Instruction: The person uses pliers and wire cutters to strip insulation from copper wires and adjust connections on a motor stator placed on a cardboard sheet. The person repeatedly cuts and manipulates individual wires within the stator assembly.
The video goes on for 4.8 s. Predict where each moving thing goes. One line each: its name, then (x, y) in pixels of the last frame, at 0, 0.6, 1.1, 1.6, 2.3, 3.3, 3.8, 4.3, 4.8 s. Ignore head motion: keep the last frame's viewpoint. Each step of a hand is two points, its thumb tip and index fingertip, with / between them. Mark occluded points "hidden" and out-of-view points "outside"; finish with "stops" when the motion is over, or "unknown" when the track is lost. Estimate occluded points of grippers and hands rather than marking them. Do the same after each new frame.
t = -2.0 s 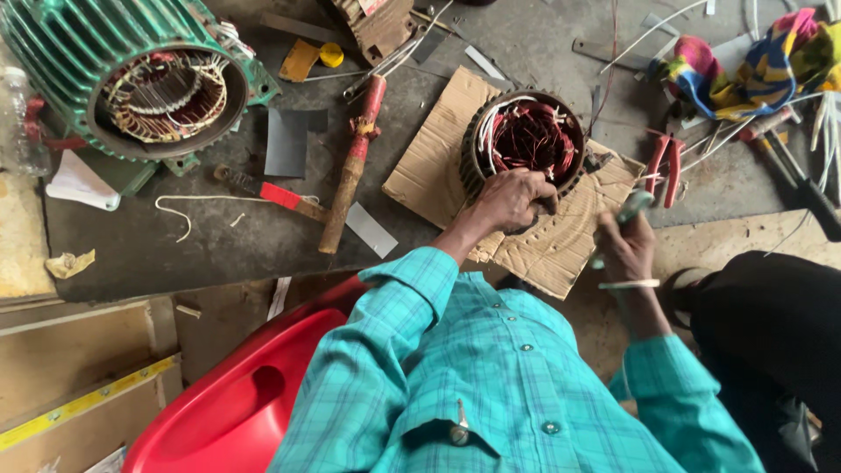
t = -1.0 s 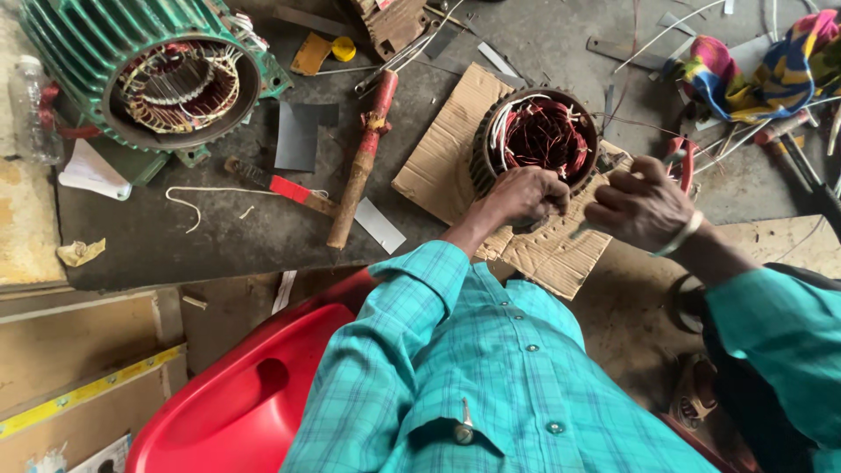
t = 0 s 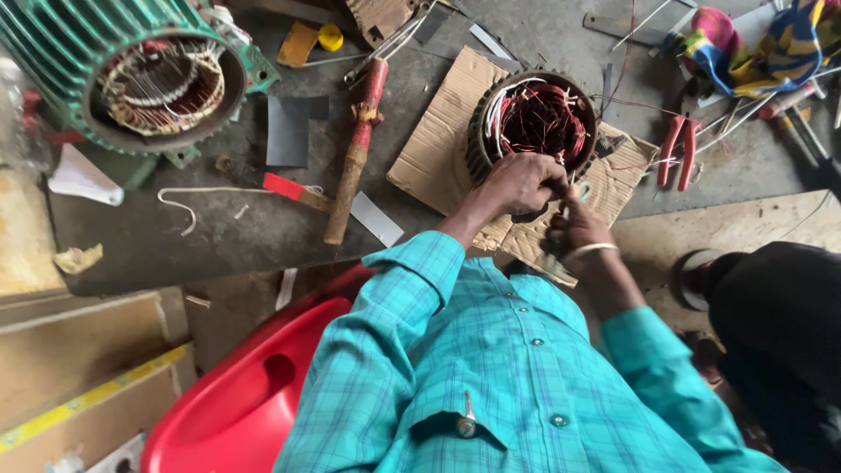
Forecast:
green-handled scissors: (573, 210) (591, 206) (616, 189) (628, 199) (608, 212) (598, 216) (601, 213) (638, 202) (586, 205)
left hand: (551, 196)/(564, 187) (548, 200)/(562, 196) (539, 199)/(557, 199) (547, 197)/(562, 191) (550, 199)/(562, 192) (557, 200)/(560, 193) (554, 203)/(559, 197) (548, 202)/(556, 195) (541, 194)/(546, 176)
right hand: (581, 199)/(572, 214) (573, 208)/(582, 208) (575, 217)/(593, 199) (578, 209)/(600, 199) (569, 213)/(593, 193) (571, 216)/(573, 207) (590, 198)/(591, 204) (607, 202)/(623, 200) (558, 198)/(554, 201)

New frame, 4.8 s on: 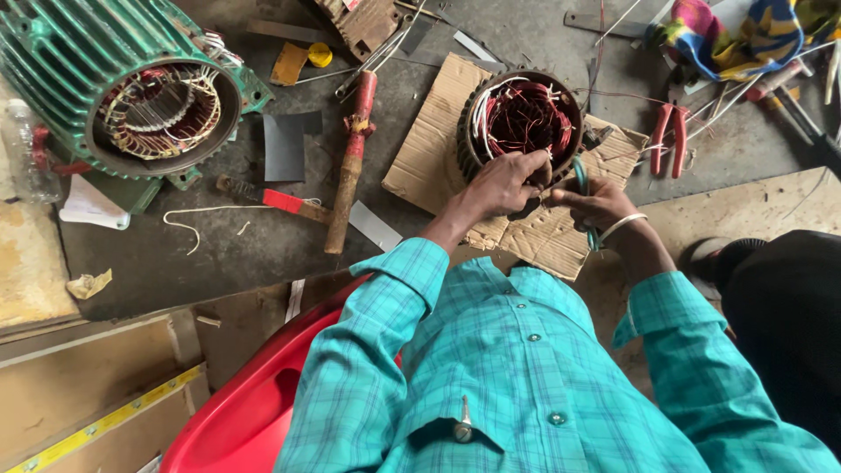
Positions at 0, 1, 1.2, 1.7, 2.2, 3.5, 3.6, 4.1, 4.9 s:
green-handled scissors: (585, 200) (604, 206) (605, 206) (560, 202) (551, 198) (601, 210) (595, 208) (641, 232) (763, 148)
left hand: (539, 191)/(543, 173) (551, 198)/(556, 191) (550, 199)/(554, 194) (527, 197)/(551, 178) (539, 200)/(548, 186) (559, 193)/(562, 187) (557, 196)/(559, 190) (547, 188)/(547, 182) (538, 190)/(564, 170)
right hand: (556, 194)/(553, 197) (578, 207)/(574, 197) (582, 205)/(579, 192) (548, 218)/(553, 185) (557, 227)/(567, 192) (585, 198)/(598, 190) (573, 195)/(581, 189) (610, 227)/(619, 217) (731, 155)/(757, 149)

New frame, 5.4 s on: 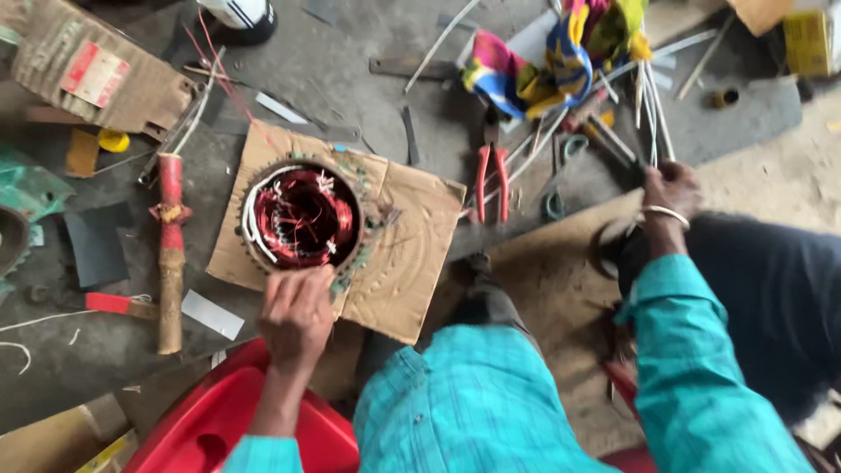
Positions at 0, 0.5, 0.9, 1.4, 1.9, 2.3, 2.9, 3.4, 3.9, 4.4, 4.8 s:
green-handled scissors: (559, 171) (559, 171) (559, 171) (559, 171) (559, 171) (559, 171) (559, 171) (563, 165) (599, 267) (493, 332) (497, 295)
long white insulation sleeve: (650, 118) (656, 93) (590, 139) (447, 237) (435, 246) (432, 255) (419, 208) (544, 184) (579, 173) (539, 143) (534, 137)
left hand: (321, 280)/(327, 271) (325, 305)/(318, 293) (367, 314)/(339, 302) (305, 314)/(278, 299) (284, 306)/(285, 293) (331, 294)/(336, 278) (308, 297)/(310, 293) (415, 301)/(416, 298) (503, 259)/(503, 259) (480, 235)/(485, 232) (471, 224)/(480, 221)
right hand: (651, 162)/(665, 159) (638, 116)/(642, 115) (566, 134)/(551, 129) (434, 244)/(425, 243) (420, 252)/(413, 245) (420, 256)/(410, 248) (492, 267)/(487, 249) (556, 210)/(564, 197) (629, 275)/(625, 277) (521, 347)/(516, 328) (523, 296)/(513, 272)

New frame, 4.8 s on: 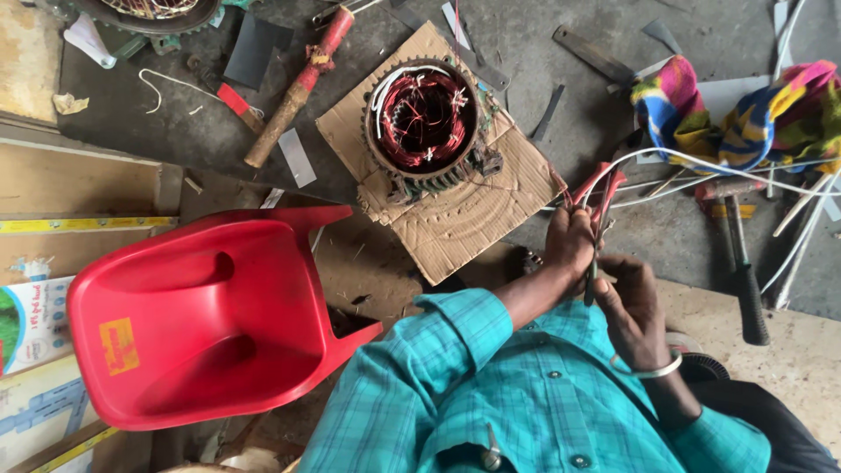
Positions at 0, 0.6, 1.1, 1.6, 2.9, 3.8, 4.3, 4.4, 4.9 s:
green-handled scissors: (594, 263) (599, 251) (613, 270) (624, 275) (666, 286) (630, 264) (641, 261) (651, 243) (643, 215)
long white insulation sleeve: (703, 163) (706, 157) (711, 195) (726, 229) (738, 215) (743, 212) (722, 201) stops
cut white sleeve piece: hidden hidden hidden hidden hidden hidden (567, 267) (553, 271) (519, 255)
left hand: (581, 209)/(589, 212) (591, 198)/(597, 201) (600, 242)/(596, 242) (613, 246)/(622, 225) (571, 223)/(580, 248) (612, 245)/(613, 248) (624, 248)/(613, 250) (611, 254)/(610, 253) (492, 232)/(490, 232)
right hand: (604, 285)/(606, 261) (595, 282)/(602, 239) (617, 304)/(614, 269) (636, 304)/(625, 267) (679, 297)/(659, 287) (631, 289)/(631, 260) (641, 276)/(642, 258) (639, 254)/(651, 248) (581, 249)/(582, 235)

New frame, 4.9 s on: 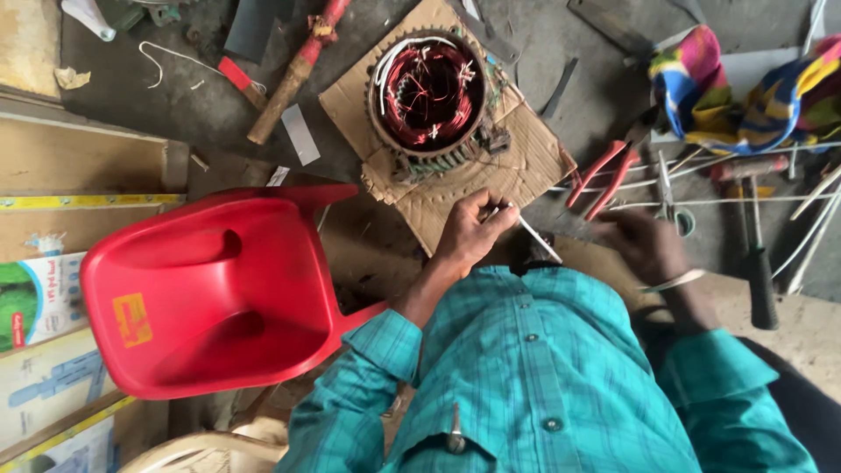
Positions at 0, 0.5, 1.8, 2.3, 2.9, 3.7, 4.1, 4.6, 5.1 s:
cut white sleeve piece: (539, 238) (571, 205) (573, 60) (586, 64) (577, 97) (578, 95) (576, 102) stops
short white sleeve piece: (497, 209) hidden (486, 106) (491, 105) stops
left hand: (512, 215)/(510, 215) (477, 174)/(489, 149) (503, 102)/(511, 90) (515, 101)/(519, 94) (511, 95)/(510, 93) stops
right hand: (601, 236)/(601, 221) (563, 214)/(558, 206) (534, 81)/(540, 63) (548, 77)/(552, 64) (535, 98)/(545, 83) stops

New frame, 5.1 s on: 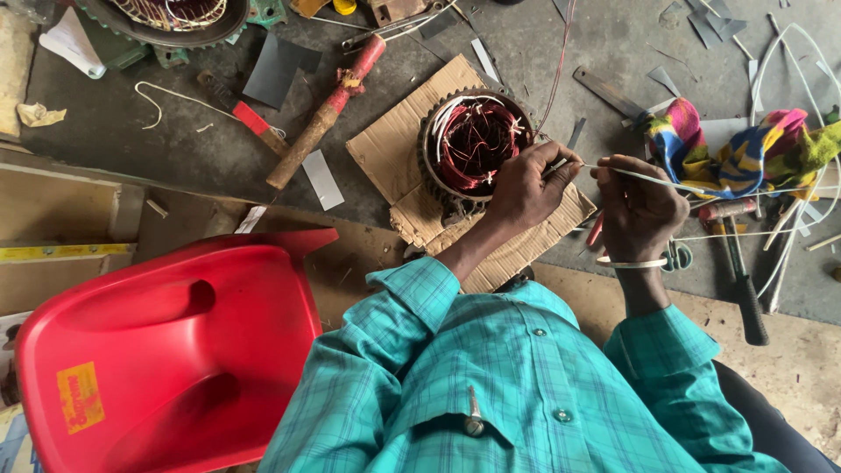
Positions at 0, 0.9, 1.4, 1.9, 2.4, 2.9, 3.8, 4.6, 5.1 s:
cut white sleeve piece: (650, 179) (646, 193) (637, 177) (585, 167) (563, 186) (550, 196) (545, 262) (529, 205) (494, 192)
short white sleeve piece: (555, 166) (557, 167) (556, 170) (511, 217) (473, 257) (474, 259) hidden hidden hidden
left hand: (578, 164)/(573, 160) (582, 164)/(576, 161) (577, 169)/(577, 160) (545, 202)/(538, 159) (492, 262)/(491, 244) (480, 254)/(482, 254) (444, 235)/(451, 217) (431, 195)/(439, 191) (443, 200)/(450, 196)
right hand: (605, 170)/(614, 159) (598, 170)/(608, 169) (588, 171)/(599, 162) (546, 176)/(551, 167) (540, 181)/(545, 176) (529, 202)/(536, 194) (520, 274)/(521, 268) (503, 217)/(509, 209) (465, 194)/(473, 183)

